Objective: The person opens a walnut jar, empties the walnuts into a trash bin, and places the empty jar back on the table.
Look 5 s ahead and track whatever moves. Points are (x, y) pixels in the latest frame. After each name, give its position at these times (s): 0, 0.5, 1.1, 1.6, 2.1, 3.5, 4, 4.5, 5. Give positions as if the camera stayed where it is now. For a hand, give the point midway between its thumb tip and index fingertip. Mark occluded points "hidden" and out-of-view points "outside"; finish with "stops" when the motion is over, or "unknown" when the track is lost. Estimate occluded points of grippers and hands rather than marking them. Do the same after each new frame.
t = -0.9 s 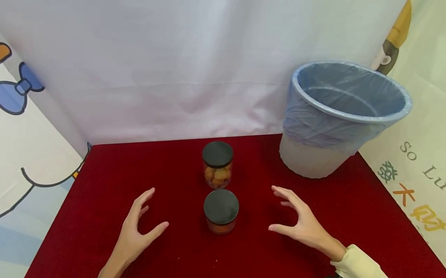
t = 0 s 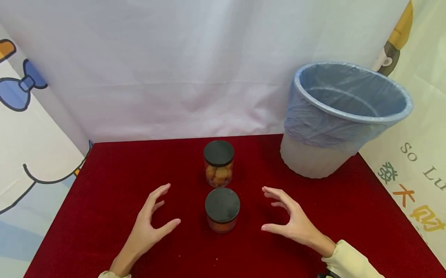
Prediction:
clear plastic jar of walnuts: (222, 222) (222, 222) (222, 222) (222, 222) (222, 222) (230, 214) (234, 210) (235, 212) (234, 216)
black round jar lid: (222, 205) (222, 205) (222, 205) (222, 205) (222, 205) (220, 203) (219, 204) (216, 210) (214, 217)
left hand: (174, 198) (181, 197) (186, 197) (191, 197) (197, 196) (204, 197) (211, 199) (214, 205) (219, 214)
right hand: (259, 203) (253, 204) (244, 204) (238, 204) (232, 204) (222, 204) (225, 204) (224, 208) (226, 210)

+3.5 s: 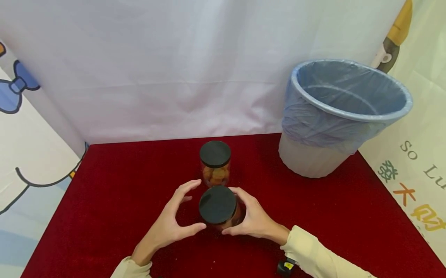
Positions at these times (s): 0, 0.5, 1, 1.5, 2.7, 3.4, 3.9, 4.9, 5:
black round jar lid: (217, 205) (216, 206) (212, 212) (210, 219) (211, 222) (210, 220) (209, 215) (211, 221) (211, 221)
left hand: (200, 199) (207, 201) (210, 207) (215, 216) (216, 218) (216, 216) (214, 207) (211, 225) (210, 225)
right hand: (219, 206) (222, 206) (221, 210) (223, 212) (224, 217) (223, 215) (224, 212) (225, 216) (225, 217)

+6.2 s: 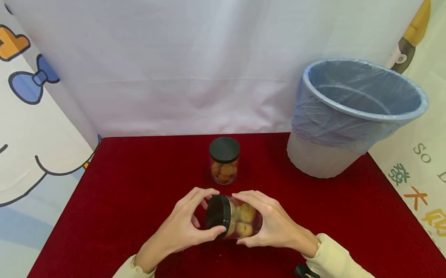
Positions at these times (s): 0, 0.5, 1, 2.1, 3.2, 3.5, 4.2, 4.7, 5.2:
left hand: (219, 206) (217, 216) (218, 222) (220, 217) (218, 216) (216, 220) (220, 223) (221, 215) (221, 214)

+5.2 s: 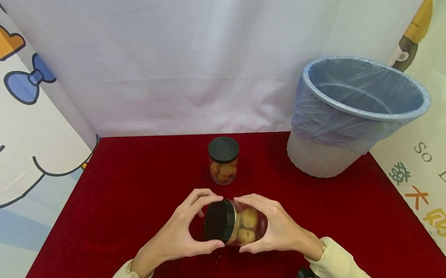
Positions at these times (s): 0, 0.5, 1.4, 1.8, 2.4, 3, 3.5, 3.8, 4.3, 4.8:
black round jar lid: (220, 222) (221, 222) (219, 227) (218, 228) (212, 229) (208, 229) (203, 228) (200, 227) (196, 229) (194, 229)
left hand: (220, 215) (215, 222) (220, 225) (219, 224) (215, 224) (213, 222) (209, 223) (207, 223) (205, 224) (203, 223)
right hand: (233, 220) (234, 219) (235, 222) (235, 223) (238, 224) (238, 223) stops

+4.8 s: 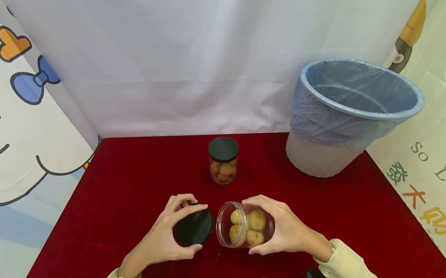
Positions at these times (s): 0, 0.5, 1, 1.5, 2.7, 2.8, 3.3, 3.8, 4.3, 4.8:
clear plastic jar of walnuts: (246, 225) (247, 226) (249, 224) (253, 222) (270, 212) (271, 211) (275, 208) (283, 202) (288, 196) (294, 191)
left hand: (203, 221) (199, 220) (197, 219) (197, 219) (200, 221) (200, 221) (200, 221) (201, 218) (201, 206) (205, 195)
right hand: (241, 222) (243, 221) (244, 220) (249, 219) (265, 209) (265, 209) (269, 206) (277, 201) (282, 196) (288, 190)

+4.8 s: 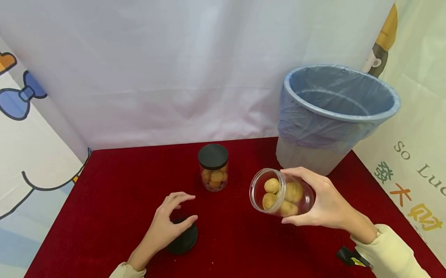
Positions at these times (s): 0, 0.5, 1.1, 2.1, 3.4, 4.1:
clear plastic jar of walnuts: (282, 194) (289, 189) (300, 182) (317, 169) (340, 150) (358, 138)
left hand: (196, 203) (201, 194) (207, 187) (218, 170) (242, 142) (256, 128)
right hand: (276, 194) (282, 189) (293, 183) (310, 171) (334, 153) (353, 143)

